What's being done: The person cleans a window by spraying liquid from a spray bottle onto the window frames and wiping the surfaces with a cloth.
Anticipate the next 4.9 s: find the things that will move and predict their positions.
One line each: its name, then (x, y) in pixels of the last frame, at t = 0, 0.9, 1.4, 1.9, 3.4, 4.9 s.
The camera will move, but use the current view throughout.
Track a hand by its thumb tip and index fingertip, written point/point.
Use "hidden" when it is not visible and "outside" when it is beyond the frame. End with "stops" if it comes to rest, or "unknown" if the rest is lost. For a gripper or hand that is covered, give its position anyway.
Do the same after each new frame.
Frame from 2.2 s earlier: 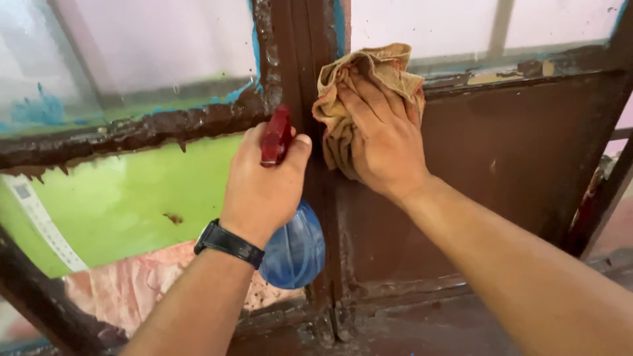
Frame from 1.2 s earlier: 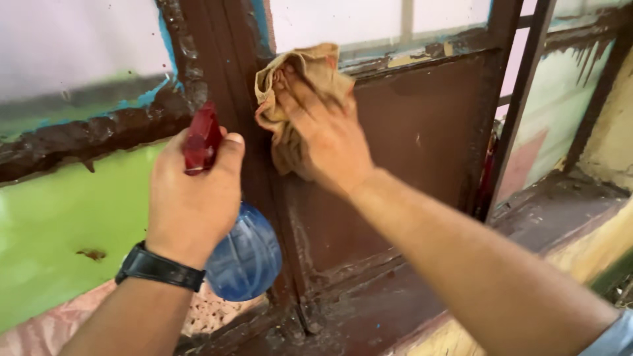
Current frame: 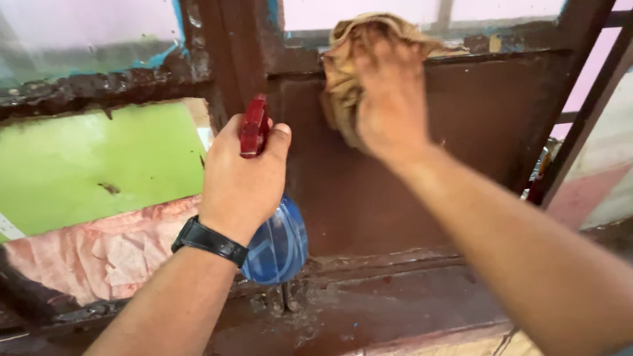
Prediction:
blue spray bottle with red trigger: (273, 222) (290, 227) (295, 231) (312, 227) (202, 289) (391, 261)
tan cleaning cloth: (368, 71) (359, 127) (415, 54) (409, 67) (372, 160) (517, 157)
left hand: (282, 126)/(267, 133) (302, 125)/(283, 131) (310, 130)/(291, 140) (330, 121)/(309, 131) (227, 187)/(211, 198) (442, 171)/(416, 181)
right hand: (378, 85)/(358, 44) (376, 117)/(353, 114) (405, 73)/(403, 25) (411, 87)/(393, 64) (396, 153)/(375, 124) (550, 149)/(527, 119)

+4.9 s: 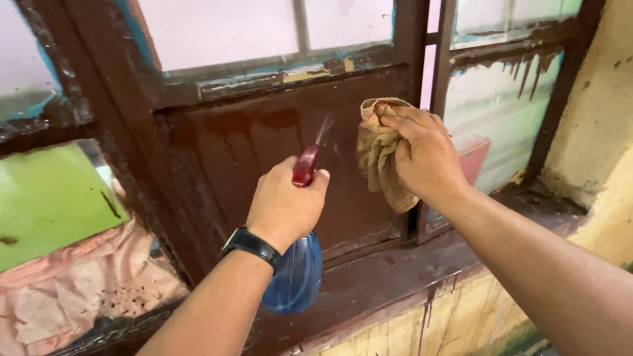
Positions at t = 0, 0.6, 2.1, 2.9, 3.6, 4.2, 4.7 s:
blue spray bottle with red trigger: (295, 255) (245, 284) outside outside outside outside outside
tan cleaning cloth: (386, 150) (331, 159) (335, 212) (415, 211) (265, 273) (245, 305) (299, 305)
left hand: (322, 171)/(308, 182) (258, 195)/(246, 207) (275, 284)/(261, 299) (363, 274)/(348, 283) outside outside outside
right hand: (406, 141)/(386, 120) (352, 150)/(329, 132) (357, 204)/(334, 186) (437, 206)/(419, 186) (289, 264)/(266, 243) (269, 297)/(245, 272) (324, 295)/(297, 275)

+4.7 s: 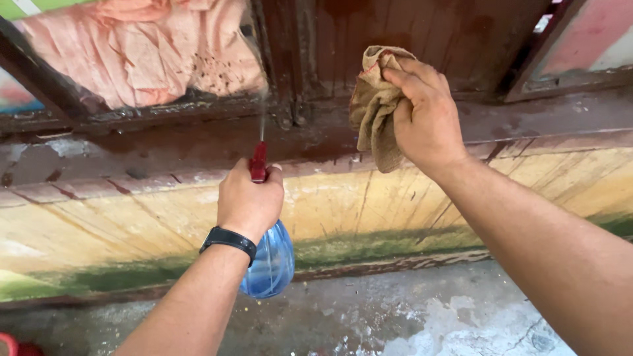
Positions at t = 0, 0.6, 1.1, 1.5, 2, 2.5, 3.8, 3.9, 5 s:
blue spray bottle with red trigger: (267, 245) (387, 271) (369, 261) (282, 279) (243, 263) (232, 215) (273, 107) (269, 91) outside
tan cleaning cloth: (381, 105) (513, 123) (470, 119) (366, 125) (318, 116) (312, 97) outside outside outside
left hand: (274, 165)/(261, 176) (410, 199)/(394, 201) (377, 181)/(362, 186) (269, 200)/(259, 209) (248, 187)/(240, 191) (241, 146)/(234, 146) (270, 31)/(257, 35) (263, 8)/(250, 13) outside
right hand: (409, 101)/(389, 73) (548, 122)/(529, 94) (503, 115)/(485, 88) (394, 116)/(370, 92) (346, 110)/(324, 85) (342, 96)/(323, 66) outside outside outside

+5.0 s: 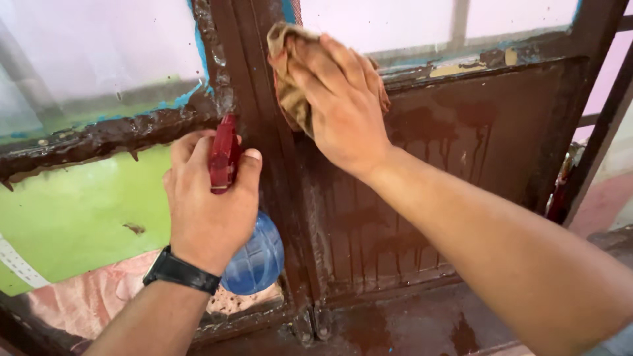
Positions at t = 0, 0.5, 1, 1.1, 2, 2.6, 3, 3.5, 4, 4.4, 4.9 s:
blue spray bottle with red trigger: (252, 237) (255, 233) (259, 270) (259, 268) (275, 280) (305, 257) (333, 257) (345, 257) (357, 237) (363, 237) (362, 227)
tan cleaning cloth: (312, 79) (305, 102) (316, 101) (310, 95) (340, 114) (375, 99) (394, 115) (406, 130) (425, 88) (455, 87) (431, 84)
left hand: (251, 154)/(231, 142) (263, 151)/(233, 110) (269, 192)/(253, 160) (270, 189)/(252, 156) (275, 187)/(263, 188) (308, 165)/(292, 161) (338, 164)/(315, 150) (350, 166)/(329, 155) (363, 144)/(341, 138) (367, 147)/(344, 140) (370, 136)/(348, 126)
right hand: (314, 90)/(295, 69) (318, 126)/(294, 96) (327, 106)/(305, 78) (311, 105)/(296, 74) (340, 148)/(325, 110) (383, 120)/(363, 88) (404, 130)/(388, 117) (421, 134)/(401, 139) (434, 80)/(418, 84) (470, 65)/(453, 59) (438, 109)/(421, 93)

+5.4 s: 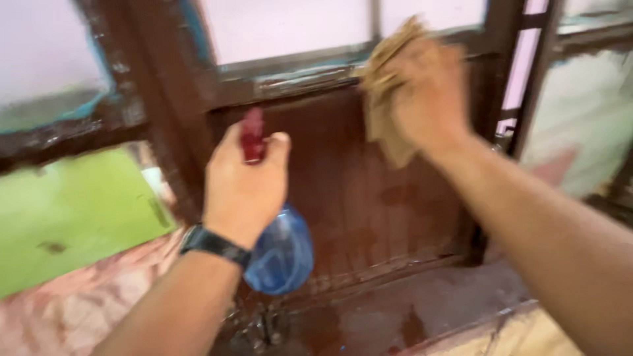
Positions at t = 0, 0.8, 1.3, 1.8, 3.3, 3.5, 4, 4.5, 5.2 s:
blue spray bottle with red trigger: (277, 232) (317, 228) (333, 240) (344, 238) (372, 286) (362, 289) (321, 298) (273, 305) (209, 328)
tan cleaning cloth: (396, 89) (398, 75) (420, 93) (454, 71) (431, 118) (401, 158) (368, 139) (334, 148) (262, 152)
left hand: (279, 135)/(265, 138) (309, 129)/(284, 126) (321, 146)/(299, 151) (336, 145)/(312, 146) (362, 200)/(337, 194) (352, 202)/(327, 196) (310, 208)/(288, 205) (267, 214)/(247, 208) (204, 229)/(192, 228)
right hand: (408, 83)/(391, 75) (402, 76)/(377, 81) (426, 102)/(410, 96) (472, 67)/(456, 57) (437, 142)/(433, 110) (418, 181)/(397, 155) (390, 165)/(369, 137) (349, 181)/(331, 149) (274, 184)/(256, 152)

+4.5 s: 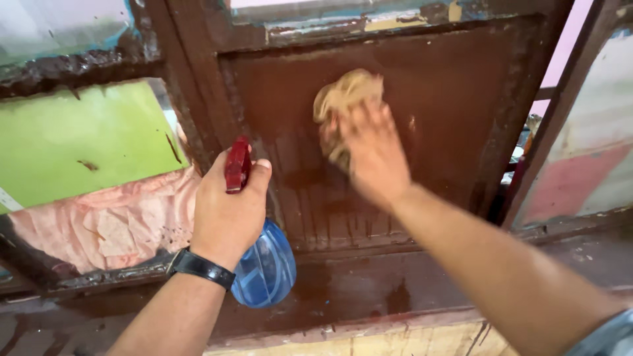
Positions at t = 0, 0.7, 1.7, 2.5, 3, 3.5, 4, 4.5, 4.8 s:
blue spray bottle with red trigger: (261, 247) (204, 255) (210, 266) (267, 275) (302, 277) (330, 281) (361, 307) (374, 324) (395, 346)
tan cleaning cloth: (348, 114) (275, 109) (316, 156) (418, 125) (432, 152) (442, 169) (473, 151) (493, 189) (530, 193)
left hand: (265, 164)/(251, 158) (208, 169)/(201, 168) (211, 182)/(201, 177) (259, 197)/(243, 189) (295, 199)/(278, 189) (327, 206)/(313, 206) (379, 226)/(365, 230) (400, 240)/(384, 247) (429, 262)/(407, 265)
right hand: (359, 149)/(345, 114) (284, 142)/(269, 108) (330, 197)/(312, 163) (430, 148)/(412, 126) (437, 188)/(425, 158) (462, 184)/(440, 158) (501, 152)/(480, 121) (522, 191)/(501, 162) (567, 195)/(546, 160)

